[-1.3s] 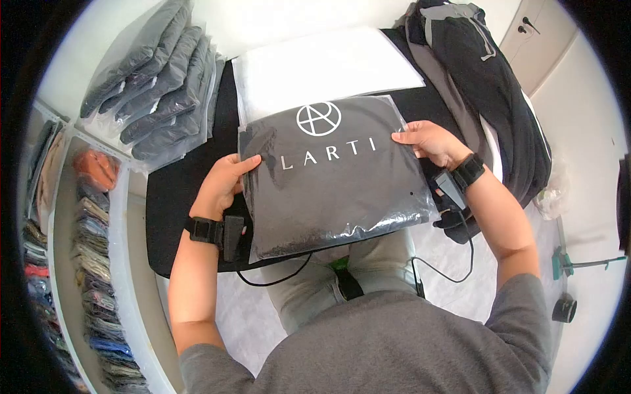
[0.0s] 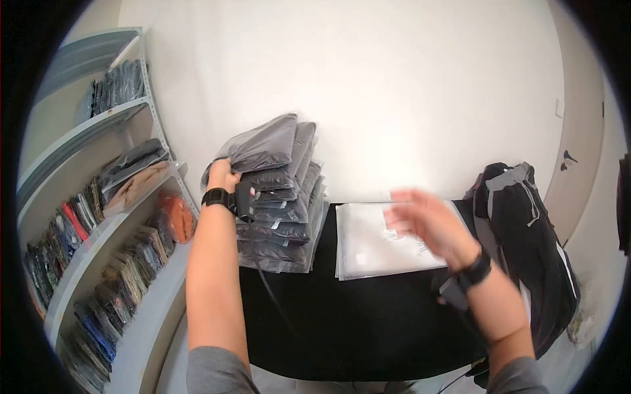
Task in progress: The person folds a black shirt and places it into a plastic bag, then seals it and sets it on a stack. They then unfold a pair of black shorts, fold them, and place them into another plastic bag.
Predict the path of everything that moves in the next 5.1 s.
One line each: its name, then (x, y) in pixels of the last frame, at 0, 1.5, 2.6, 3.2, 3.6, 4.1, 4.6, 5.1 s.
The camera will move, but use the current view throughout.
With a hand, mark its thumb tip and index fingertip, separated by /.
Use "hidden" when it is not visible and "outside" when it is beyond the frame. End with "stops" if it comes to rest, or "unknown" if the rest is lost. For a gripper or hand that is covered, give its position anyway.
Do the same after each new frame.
dark garment in clear LARTI bag: (256, 146) (280, 144) (281, 153) stops
black sweatpants with gray waistband: (527, 246) (527, 246) (527, 246) (521, 297) (489, 335) (513, 308) (526, 333) hidden
left hand: (228, 156)/(231, 156) (256, 151)/(243, 146) (378, 268)/(377, 274) (382, 270)/(382, 277) (383, 270)/(383, 278) (384, 268)/(385, 277) (475, 315)/(474, 284) (583, 350)/(578, 330)
right hand: (401, 204)/(391, 198) (415, 270)/(412, 271) (520, 261)/(513, 257) (581, 285)/(564, 293) (553, 270)/(539, 284) (513, 239)/(518, 233) (613, 242)/(607, 241) unknown

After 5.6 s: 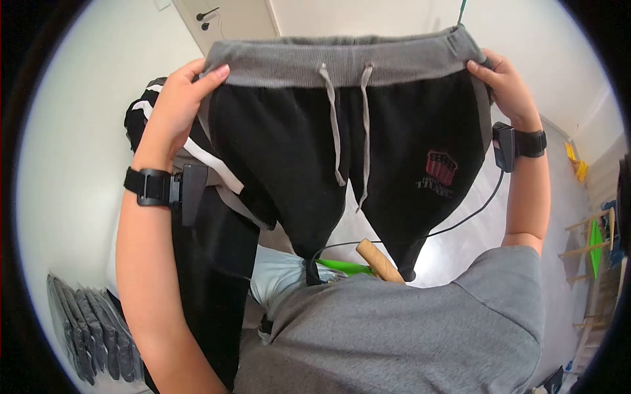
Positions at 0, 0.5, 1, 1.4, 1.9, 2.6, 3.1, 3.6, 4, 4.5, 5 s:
black sweatpants with gray waistband: (350, 143) (351, 147) (344, 167) (319, 147) (300, 136) (294, 172) (307, 184) (330, 187) (336, 161) (312, 163) (331, 161)
left hand: (223, 66)/(228, 65) (243, 101)/(249, 83) (234, 104)/(249, 97) (257, 86)/(265, 93) (301, 95)/(285, 91) (242, 109)/(247, 98) (283, 170)/(281, 98) (314, 139)/(316, 129) (293, 107)/(302, 90) (250, 107)/(257, 91) (244, 107)/(246, 95)
right hand: (470, 60)/(458, 56) (463, 81)/(452, 76) (476, 81)/(460, 70) (394, 73)/(387, 73) (282, 139)/(285, 106) (329, 112)/(322, 104) (298, 160)/(296, 144) (382, 162)/(375, 147) (364, 204)/(357, 190) (374, 175)/(368, 172) (386, 169)/(385, 146)

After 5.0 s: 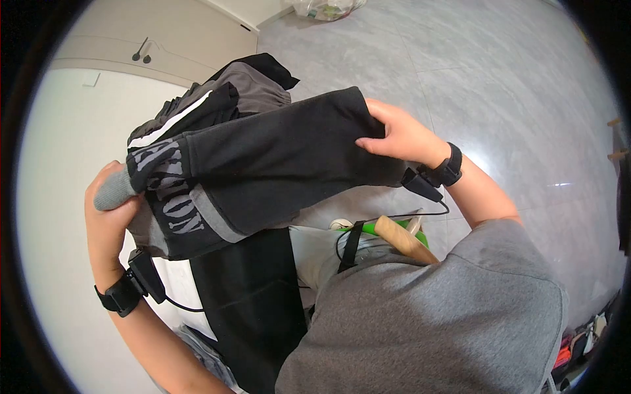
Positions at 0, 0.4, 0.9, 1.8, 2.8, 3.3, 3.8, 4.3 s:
black sweatpants with gray waistband: (276, 165) (259, 173) (211, 205) (184, 233) (164, 357) (219, 344) (223, 341) (213, 337)
left hand: (133, 199)/(131, 183) (112, 216)/(102, 178) (48, 243)/(37, 214) unknown
right hand: (359, 141)/(343, 107) (366, 141)/(356, 122) (364, 174)/(359, 161) (341, 164)/(345, 147) (121, 136)/(112, 143) (171, 147)/(165, 156) (171, 150)/(161, 158) (174, 157)/(158, 168)

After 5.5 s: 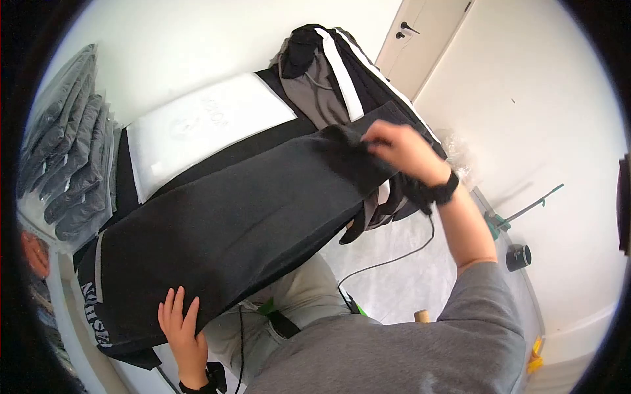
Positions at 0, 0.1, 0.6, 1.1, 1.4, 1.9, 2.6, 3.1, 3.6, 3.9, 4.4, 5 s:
black sweatpants with gray waistband: (242, 225) (243, 225) (252, 214) (272, 203) (279, 200) (282, 200) (276, 203) (251, 209) (249, 225) (241, 225) (243, 227) (240, 205)
left hand: (190, 328)/(194, 302) (190, 328)/(194, 302) (190, 331)/(194, 303) (193, 332)/(193, 302) (193, 333)/(194, 301) (193, 334)/(194, 302) (184, 337)/(186, 311) (180, 346)/(165, 321) (186, 360)/(178, 340) (130, 267)/(128, 247) (147, 223)/(139, 210) (137, 211)/(130, 203)
right hand: (374, 149)/(371, 139) (363, 185)/(358, 174) (410, 99)/(407, 102) (423, 139)/(418, 134) (420, 140)/(415, 133) (429, 130)/(430, 137) (415, 131)/(415, 128) (409, 121)/(421, 122) (411, 135)/(419, 124) (384, 112)/(392, 114) (392, 111)/(400, 113) (375, 94)/(381, 91)

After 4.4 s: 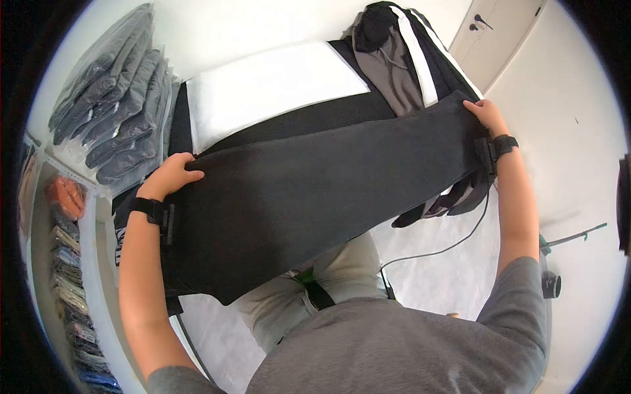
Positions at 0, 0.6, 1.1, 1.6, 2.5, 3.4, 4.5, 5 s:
black sweatpants with gray waistband: (301, 192) (301, 170) (283, 182) (228, 211) (216, 214) (207, 221) (212, 224) (214, 201)
left hand: (199, 174)/(193, 161) (190, 162)/(183, 153) (212, 279)/(211, 241) (202, 294)/(208, 272) (112, 272)/(119, 276) (136, 301)/(126, 272) (159, 298)/(149, 279) (138, 257)/(137, 257)
right hand: (465, 103)/(473, 107) (450, 82)/(456, 80) (471, 106)/(482, 105) (283, 260)/(259, 232) (292, 236)/(271, 224) (294, 236)/(271, 222) (289, 243)/(261, 229) (270, 198)/(283, 194)

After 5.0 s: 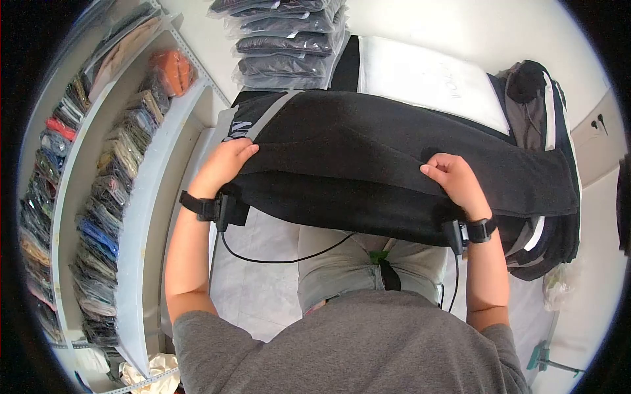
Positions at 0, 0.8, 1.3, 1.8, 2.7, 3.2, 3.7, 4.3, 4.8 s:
black sweatpants with gray waistband: (375, 145) (363, 145) (364, 144) (361, 143) (374, 145) (422, 155) (422, 155) (429, 158) (410, 152)
left hand: (256, 150)/(252, 150) (213, 178)/(213, 163) (212, 153)/(212, 138) (195, 142)/(199, 134) (205, 146)/(205, 134) (337, 174)/(334, 147) (349, 170)/(335, 140) (350, 170)/(335, 140) unknown
right hand: (423, 171)/(430, 174) (353, 150)/(366, 140) (357, 150)/(365, 138) (357, 149)/(365, 138) (303, 180)/(298, 154) (396, 190)/(397, 161) (566, 211)/(565, 208) (539, 154)/(541, 135) (462, 176)/(464, 148)

